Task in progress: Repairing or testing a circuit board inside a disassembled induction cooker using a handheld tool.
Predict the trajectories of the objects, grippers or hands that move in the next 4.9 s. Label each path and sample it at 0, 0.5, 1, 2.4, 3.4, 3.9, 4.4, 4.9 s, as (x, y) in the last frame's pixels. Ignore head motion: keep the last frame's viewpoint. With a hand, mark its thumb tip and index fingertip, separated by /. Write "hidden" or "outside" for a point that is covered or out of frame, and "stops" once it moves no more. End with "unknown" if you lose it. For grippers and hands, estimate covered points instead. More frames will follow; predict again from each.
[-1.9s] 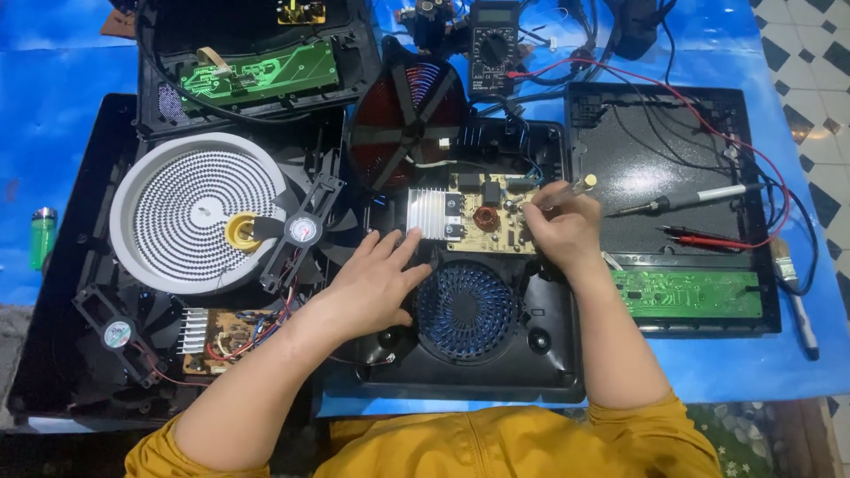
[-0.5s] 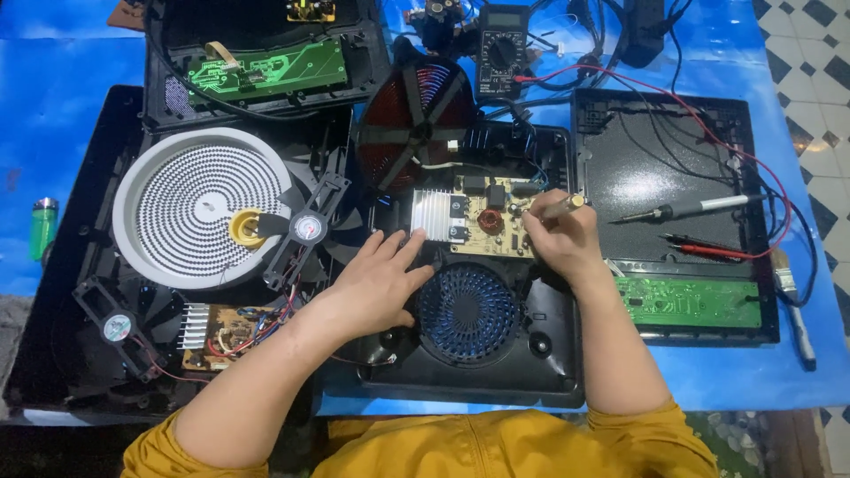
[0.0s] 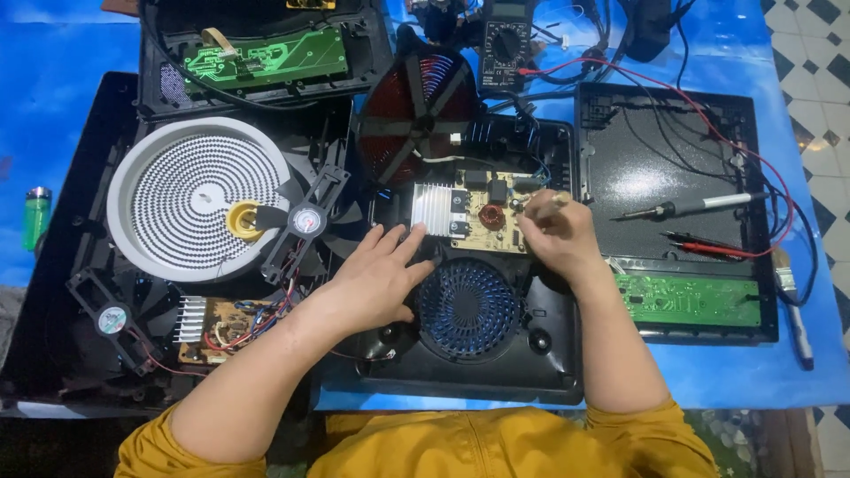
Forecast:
clear tester screwdriver with brass cap: (547, 206) (554, 204) (559, 197) (551, 216) (560, 214) (559, 213) (564, 205) (588, 202)
right hand: (517, 215)/(526, 221) (517, 218)/(522, 218) (522, 213)/(527, 219) (531, 237)/(525, 228) (533, 233)/(528, 220) (532, 229)/(527, 213) (541, 222)/(540, 214) (536, 215)/(541, 214)

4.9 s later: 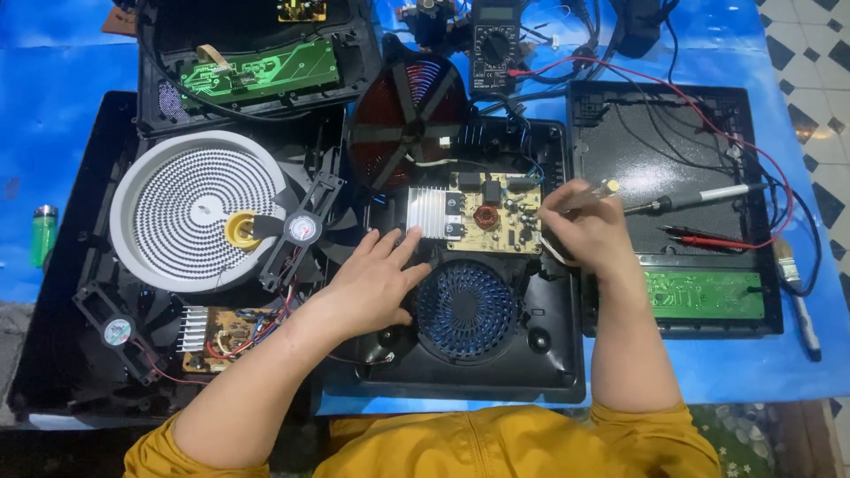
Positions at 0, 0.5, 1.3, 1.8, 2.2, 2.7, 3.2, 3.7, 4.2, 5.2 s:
clear tester screwdriver with brass cap: (583, 199) (561, 194) (573, 192) (568, 193) (569, 200) (543, 204) (540, 208) (531, 211) (535, 206) (534, 216)
right hand: (532, 214)/(536, 213) (534, 212)/(537, 214) (537, 203)/(540, 204) (538, 203)/(542, 206) (518, 212)/(527, 208) (508, 216)/(511, 213) (502, 225)/(505, 222) (501, 233)/(504, 231) (507, 229)/(508, 228) (497, 232)/(499, 230)

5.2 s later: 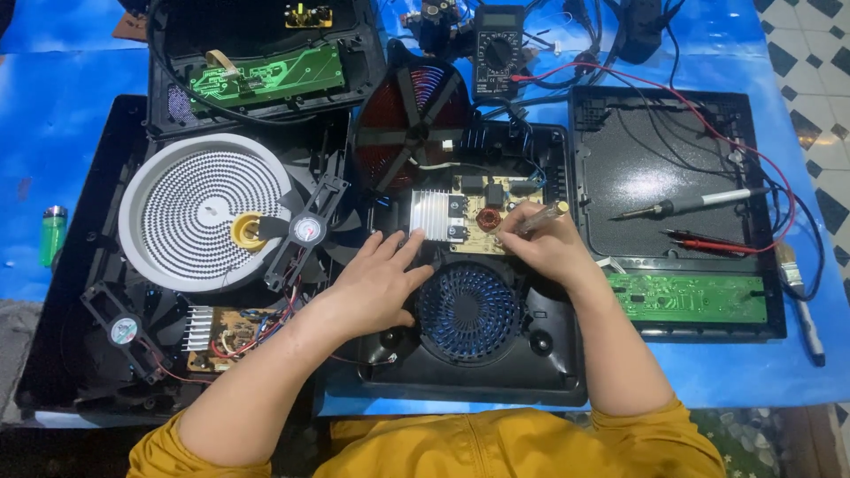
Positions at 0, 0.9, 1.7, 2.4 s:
clear tester screwdriver with brass cap: (537, 219) (517, 231) (529, 225) (545, 214)

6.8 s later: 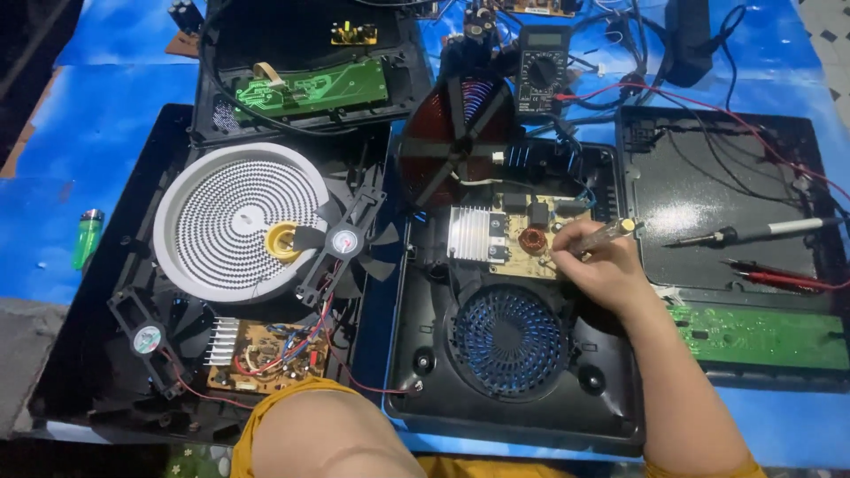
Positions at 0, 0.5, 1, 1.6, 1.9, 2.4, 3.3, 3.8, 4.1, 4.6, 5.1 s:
clear tester screwdriver with brass cap: (595, 240) (597, 234) (586, 236) (591, 225) (624, 219) (615, 224) (611, 231) (613, 231) (617, 228) (633, 225) (641, 223)
right hand: (557, 254)/(552, 246) (560, 248)/(556, 243) (549, 257)/(545, 250) (549, 256)/(555, 242) (578, 241)/(576, 228) (573, 241)/(572, 231) (575, 263)/(573, 255) (584, 260)/(581, 252) (583, 258)/(581, 251) (590, 248)/(592, 240) (599, 248)/(599, 236)

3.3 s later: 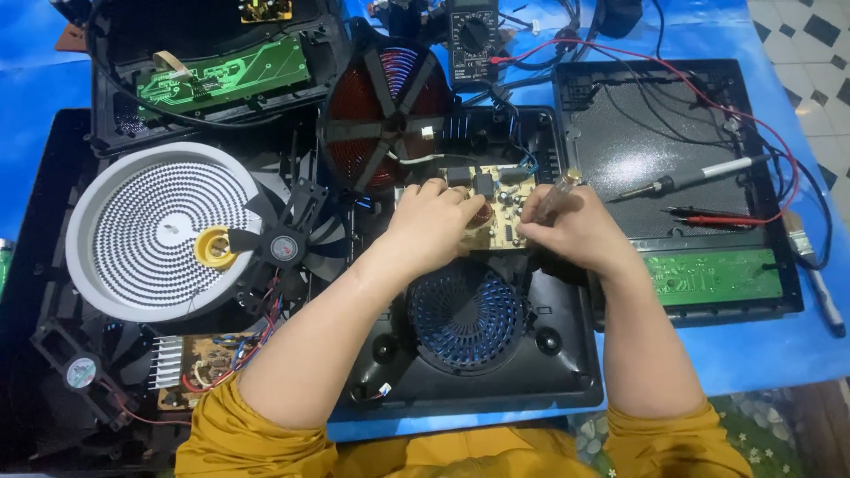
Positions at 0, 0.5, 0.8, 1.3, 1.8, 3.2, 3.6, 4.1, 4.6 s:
clear tester screwdriver with brass cap: (555, 198) (557, 198) (561, 194) (576, 189) (583, 186) (577, 184) stops
right hand: (525, 234)/(522, 226) (532, 230)/(530, 222) (532, 228)/(529, 221) (538, 217)/(539, 209) (545, 216)/(544, 203) (542, 199)/(546, 197) (543, 197)/(547, 196) (544, 195)/(548, 192) (539, 189)/(547, 190)

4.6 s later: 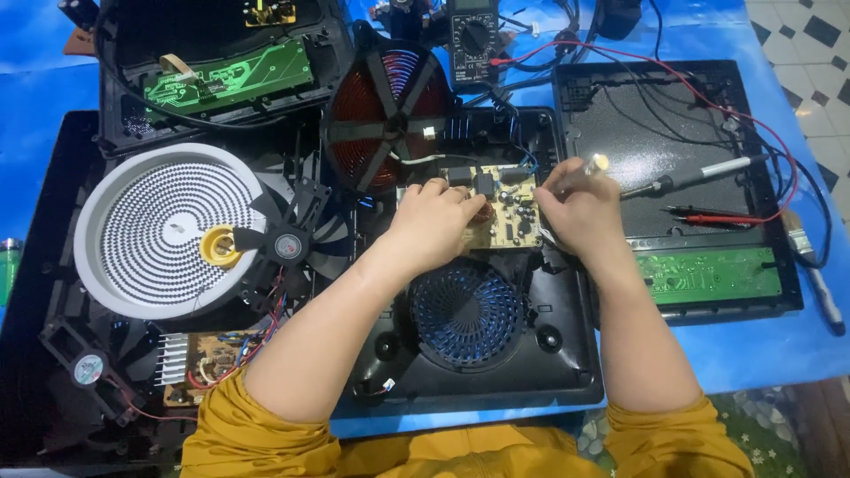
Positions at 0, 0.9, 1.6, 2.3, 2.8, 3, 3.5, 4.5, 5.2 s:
clear tester screwdriver with brass cap: (578, 177) (583, 177) (561, 187) (550, 194) (553, 193) (548, 195) (550, 196) (539, 194) (552, 185)
right hand: (539, 188)/(547, 189) (538, 182)/(548, 180) (526, 194)/(531, 189) (519, 202)/(518, 193) (527, 198)/(524, 193) (514, 202)/(515, 193) (522, 203)/(521, 199) (518, 200)/(525, 200) (524, 204)/(528, 202)

